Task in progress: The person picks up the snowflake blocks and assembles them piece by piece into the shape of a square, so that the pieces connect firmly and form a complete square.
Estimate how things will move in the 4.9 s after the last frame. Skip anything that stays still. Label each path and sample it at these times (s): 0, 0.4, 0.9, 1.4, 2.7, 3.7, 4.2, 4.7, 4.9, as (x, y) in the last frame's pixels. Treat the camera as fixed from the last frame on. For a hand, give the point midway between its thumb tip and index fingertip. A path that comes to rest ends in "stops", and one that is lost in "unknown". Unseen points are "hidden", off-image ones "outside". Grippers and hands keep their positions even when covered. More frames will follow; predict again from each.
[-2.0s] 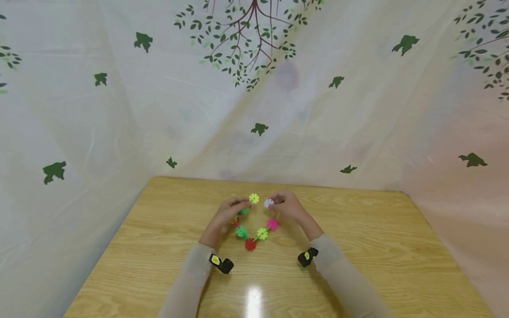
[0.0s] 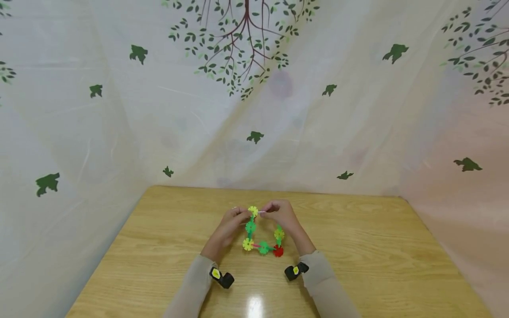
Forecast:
multicolored snowflake block assembly: (262, 236) (262, 236) (264, 235) (266, 237) (257, 245) (257, 246) (260, 245) stops
white snowflake block: (262, 211) (260, 213) (260, 214) (261, 215) (247, 225) (249, 227) (252, 223) (257, 221) (259, 222)
white snowflake block: (236, 210) (236, 210) (236, 210) (236, 210) (236, 210) (244, 216) (255, 210) (264, 204) (268, 205)
left hand: (252, 214) (251, 214) (251, 215) (253, 216) (240, 228) (241, 228) (247, 225) (253, 220) (256, 219)
right hand: (261, 213) (259, 214) (259, 214) (259, 216) (242, 207) (247, 216) (258, 211) (266, 202) (269, 202)

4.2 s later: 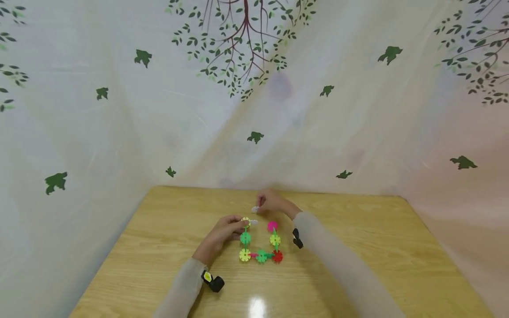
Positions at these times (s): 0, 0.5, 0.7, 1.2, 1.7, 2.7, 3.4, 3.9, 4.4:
multicolored snowflake block assembly: (260, 243) (262, 241) (262, 240) (262, 230) (261, 229) (265, 230) stops
white snowflake block: (253, 222) (257, 220) (259, 220) (256, 209) stops
white snowflake block: (255, 209) (265, 203) (268, 204) (265, 207) (265, 208) stops
left hand: (248, 223) (254, 219) (256, 218) (253, 210) (253, 208) (254, 210) stops
right hand: (259, 210) (266, 202) (269, 201) (267, 205) (266, 206) stops

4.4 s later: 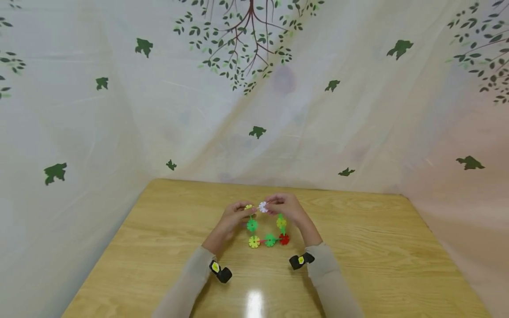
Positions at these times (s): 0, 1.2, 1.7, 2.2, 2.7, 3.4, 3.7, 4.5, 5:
multicolored snowflake block assembly: (266, 226) (260, 245) (259, 246) (260, 246) (258, 244) (262, 231) (263, 226) (265, 223) (267, 223)
white snowflake block: (255, 208) (250, 226) (250, 227) (250, 227) (248, 224) (253, 212) (253, 208) (256, 205) (259, 204)
white snowflake block: (263, 207) (258, 227) (258, 228) (258, 227) (256, 225) (261, 212) (260, 208) (264, 205) (266, 205)
pink snowflake block: (227, 215) (227, 215) (227, 216) (246, 212) (256, 211) (271, 206) (272, 205) stops
left hand: (256, 208) (249, 227) (249, 227) (249, 227) (252, 224) (258, 213) (259, 210) (262, 205) (266, 205)
right hand: (265, 204) (237, 208) (229, 215) (247, 212) (257, 211) (275, 206) stops

